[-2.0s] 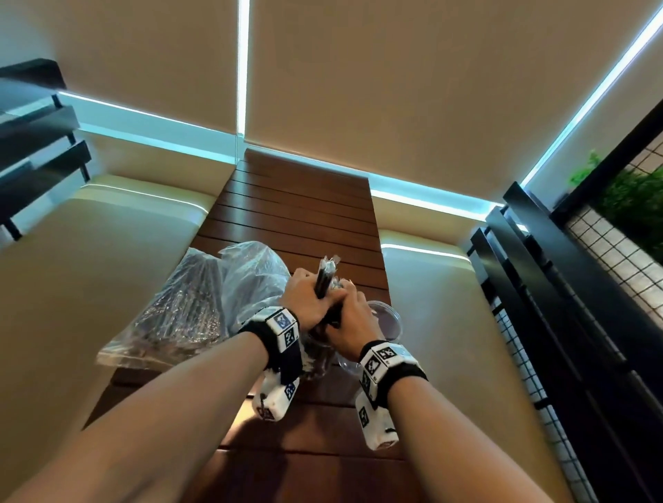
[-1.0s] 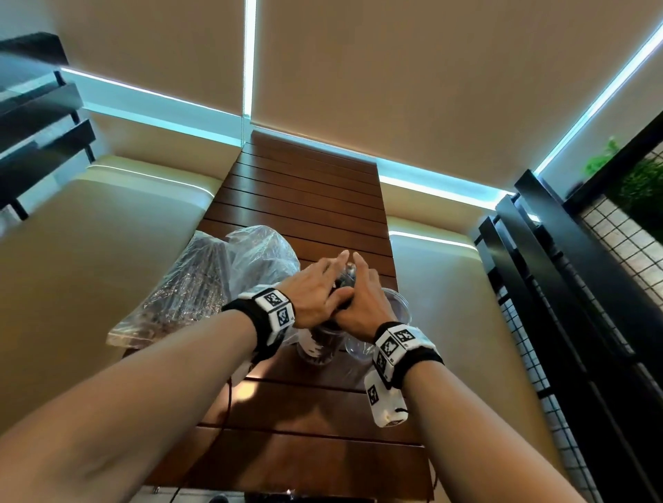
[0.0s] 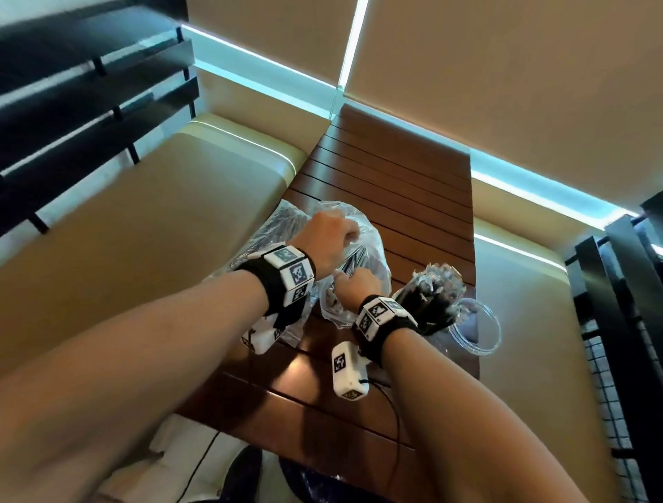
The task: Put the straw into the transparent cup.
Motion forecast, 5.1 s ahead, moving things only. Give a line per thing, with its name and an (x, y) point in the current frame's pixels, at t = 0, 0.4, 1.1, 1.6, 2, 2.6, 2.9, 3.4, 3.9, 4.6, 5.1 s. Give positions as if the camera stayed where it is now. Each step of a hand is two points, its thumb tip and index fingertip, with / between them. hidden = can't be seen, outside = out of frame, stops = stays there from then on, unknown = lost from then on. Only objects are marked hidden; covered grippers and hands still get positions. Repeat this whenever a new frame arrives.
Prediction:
bundle of wrapped black straws: hidden hidden (371, 256) (443, 246) (410, 193) (401, 183) (432, 219) (426, 269) hidden hidden hidden
thin frosted plastic bag: (354, 259) (340, 252) (352, 264) (366, 260) (394, 254) (394, 254) (394, 254) (394, 254) (394, 254) (371, 255) (369, 267)
left hand: (350, 231)/(356, 236) (348, 242)/(356, 243) (346, 228)/(352, 229) (348, 233)/(345, 232) (448, 214)/(438, 202) (453, 147)/(429, 172) (480, 200)/(453, 219) (456, 281)/(432, 283) (444, 294)/(429, 285) (368, 300)/(384, 261) (347, 242)/(359, 239)
right hand: (337, 270)/(348, 284) (330, 281)/(337, 279) (381, 277)/(382, 276) (442, 274)/(440, 260) (402, 252)/(410, 232) (407, 308)/(456, 252) (393, 322)/(443, 265) (414, 310)/(448, 271) (436, 247)/(449, 211) (415, 269)/(424, 254) (345, 281)/(341, 289)

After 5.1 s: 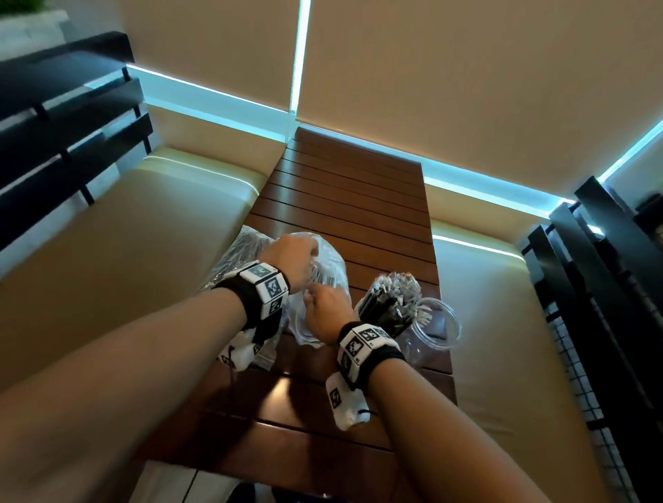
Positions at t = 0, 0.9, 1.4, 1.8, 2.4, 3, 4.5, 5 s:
bundle of wrapped black straws: hidden hidden (324, 276) (347, 267) (369, 230) (347, 206) (368, 236) (392, 253)
thin frosted plastic bag: (320, 282) (298, 294) (312, 297) (321, 290) (306, 308) (325, 277) stops
empty clear straw wrapper: hidden hidden hidden hidden hidden (364, 178) (344, 402) (344, 402)
left hand: (306, 260)/(316, 255) (306, 252)/(317, 254) (311, 251)/(318, 253) (305, 245)/(309, 251) (326, 274)/(335, 235) (366, 189)/(367, 194) (403, 219)/(386, 234) (429, 238)/(415, 253)
right hand: (308, 298)/(306, 306) (305, 313)/(316, 312) (330, 297)/(334, 283) (361, 283)/(360, 277) (372, 255)/(370, 237) (344, 255)/(346, 246) (356, 306)/(374, 319) (367, 335)/(407, 271)

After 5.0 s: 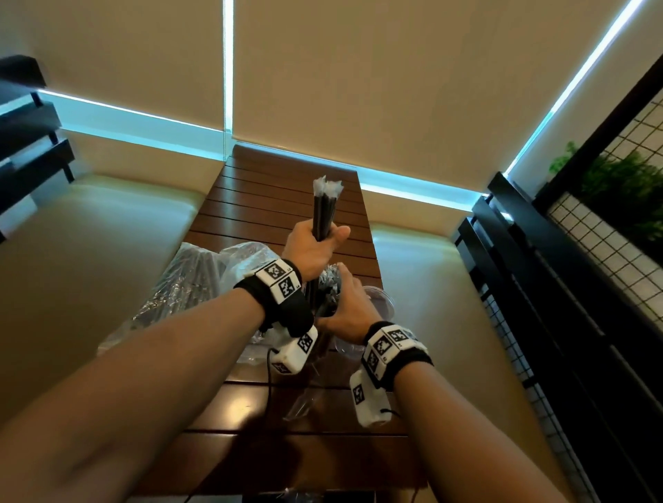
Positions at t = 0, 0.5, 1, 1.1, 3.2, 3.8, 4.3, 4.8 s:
bundle of wrapped black straws: (319, 244) (305, 254) (321, 267) (326, 264) hidden hidden hidden hidden
bundle of wrapped black straws: hidden hidden hidden hidden hidden hidden (272, 250) (302, 268)
thin frosted plastic bag: (249, 270) (249, 270) (249, 270) (249, 270) (247, 285) (236, 272) (265, 245) (269, 262)
left hand: (348, 226)/(339, 241) (331, 242)/(330, 255) (344, 274)/(331, 263) (351, 261)/(330, 220) (236, 255)/(259, 254) (241, 247)/(265, 245) (240, 227)/(259, 221) (227, 243)/(237, 231)
right hand: (307, 324)/(339, 262) (306, 308)/(338, 265) (312, 309)/(334, 269) (310, 312)/(333, 272) (250, 300)/(257, 291) (231, 284)/(237, 271) (257, 259)/(267, 270) (294, 291)/(309, 291)

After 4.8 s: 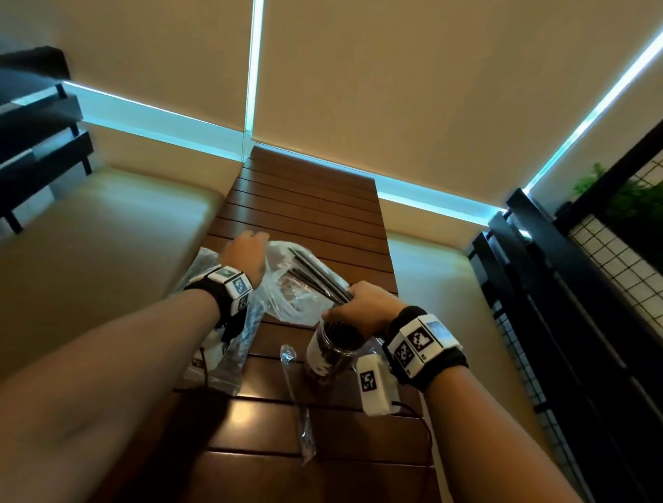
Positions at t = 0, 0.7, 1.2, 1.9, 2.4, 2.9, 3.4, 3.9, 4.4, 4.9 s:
bundle of wrapped black straws: (331, 290) (357, 249) (333, 234) (341, 252) (343, 275) hidden hidden hidden hidden hidden
thin frosted plastic bag: (297, 282) (275, 272) (270, 259) stops
clear zip bag of straws: (218, 322) (218, 322) (218, 322) (218, 322) (218, 322) (218, 322) (218, 322) (218, 322) (209, 323) (198, 311)
left hand: (253, 257)/(262, 245) (292, 304)/(294, 268) (356, 209)/(359, 215) (358, 221)/(361, 222) (357, 258)/(361, 255) (369, 284)/(387, 246) (393, 299)/(380, 256) (368, 303)/(352, 262) (206, 309)/(187, 287) (161, 354)/(140, 339)
right hand: (322, 314)/(337, 314) (342, 265)/(358, 287) (314, 265)/(322, 267) (320, 336)/(366, 287) (330, 326)/(363, 297) (330, 324)/(363, 295) (336, 315)/(360, 286) (329, 316)/(364, 277) (237, 324)/(238, 308) (203, 381)/(202, 356)

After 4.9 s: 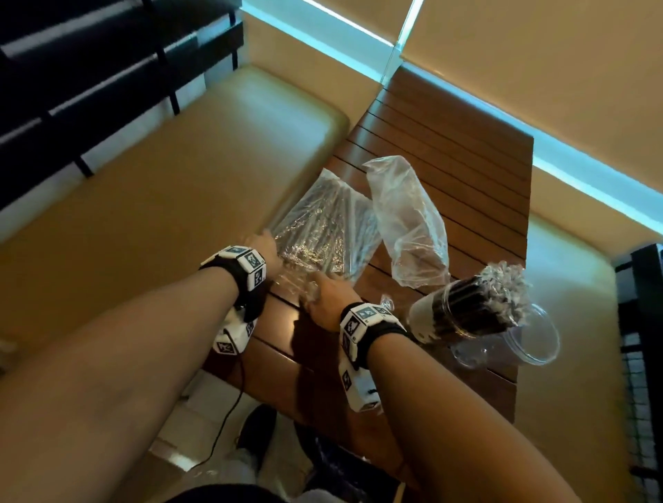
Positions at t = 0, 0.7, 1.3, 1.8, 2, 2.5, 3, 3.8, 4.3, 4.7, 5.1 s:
clear zip bag of straws: (323, 234) (322, 235) (359, 217) (399, 226) (405, 229) (420, 238) (427, 237) (425, 237) (420, 240) (423, 242) (453, 229)
left hand: (277, 262)/(263, 241) (284, 266)/(282, 273) (374, 173)/(348, 176) (371, 170)/(367, 179) (379, 164)/(373, 171) (390, 178)/(386, 190) (408, 184)/(390, 190) (385, 196)/(392, 194) (396, 189)/(392, 196) (389, 198)/(387, 198) (357, 163)/(356, 167)
right hand: (310, 301)/(311, 277) (287, 297)/(306, 271) (363, 182)/(349, 192) (369, 180)/(372, 188) (380, 174)/(378, 184) (384, 204)/(409, 181) (390, 200)/(410, 180) (390, 196)/(406, 191) (382, 202)/(380, 221) (400, 205)/(398, 224) (476, 202)/(477, 230)

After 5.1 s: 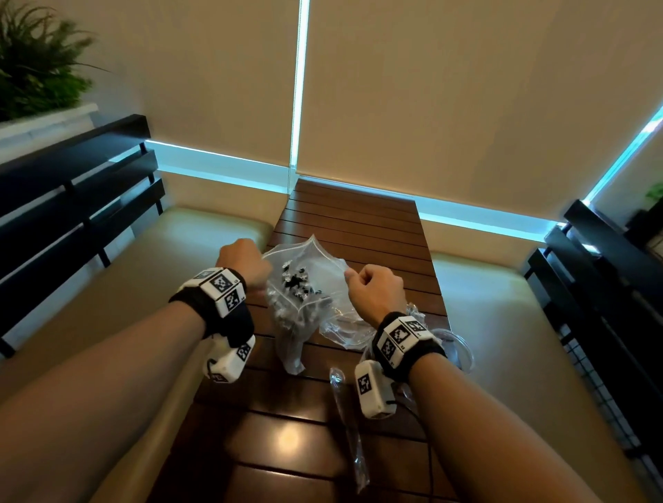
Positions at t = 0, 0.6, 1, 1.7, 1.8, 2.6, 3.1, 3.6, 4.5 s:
bundle of wrapped black straws: hidden hidden hidden hidden hidden hidden hidden (295, 296) (368, 245)
clear zip bag of straws: (298, 301) (315, 305) (318, 307) (318, 316) (315, 314) (288, 333) (283, 345) (285, 326) (302, 350)
labeled transparent cup of straws: (399, 337) (381, 344) (393, 323) stops
empty transparent cup: (443, 358) (443, 358) (434, 369) (368, 386) (363, 380) (349, 385) stops
left hand: (259, 269)/(261, 272) (284, 272)/(290, 274) (291, 277)/(292, 282) (284, 281)/(292, 281) (281, 280)/(287, 281) (286, 286)/(287, 287) (292, 297)/(290, 298) (284, 277)/(283, 277) (300, 318)/(295, 316)
right hand: (353, 270)/(362, 289) (383, 333)/(390, 288) (444, 308)/(454, 313) (357, 379)/(360, 373) (353, 376)/(355, 367) (295, 311)/(296, 309) (290, 345)/(295, 332) (305, 321)/(310, 320) (374, 275)/(371, 268)

